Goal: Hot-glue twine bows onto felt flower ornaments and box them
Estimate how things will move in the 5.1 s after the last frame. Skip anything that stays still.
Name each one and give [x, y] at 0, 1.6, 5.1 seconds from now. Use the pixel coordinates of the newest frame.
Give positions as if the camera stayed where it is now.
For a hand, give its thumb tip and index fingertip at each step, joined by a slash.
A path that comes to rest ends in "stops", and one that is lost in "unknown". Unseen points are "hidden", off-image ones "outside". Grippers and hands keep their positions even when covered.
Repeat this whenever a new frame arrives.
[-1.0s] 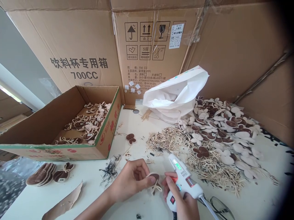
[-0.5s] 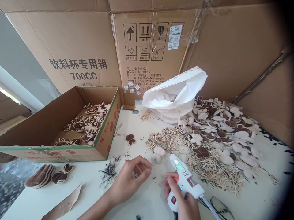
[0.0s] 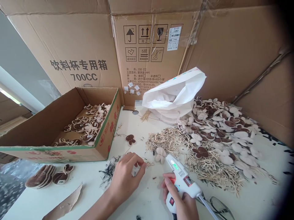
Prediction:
brown felt flower ornament: [130, 139] [132, 143] [141, 151]
left hand: [142, 162]/[142, 167] [127, 144]/[137, 143] [139, 154]/[138, 151]

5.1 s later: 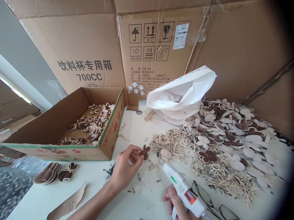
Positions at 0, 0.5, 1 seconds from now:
brown felt flower ornament: [145, 152] [138, 147] [138, 147]
left hand: [143, 155]/[142, 153] [146, 163]/[148, 162] [149, 165]/[150, 168]

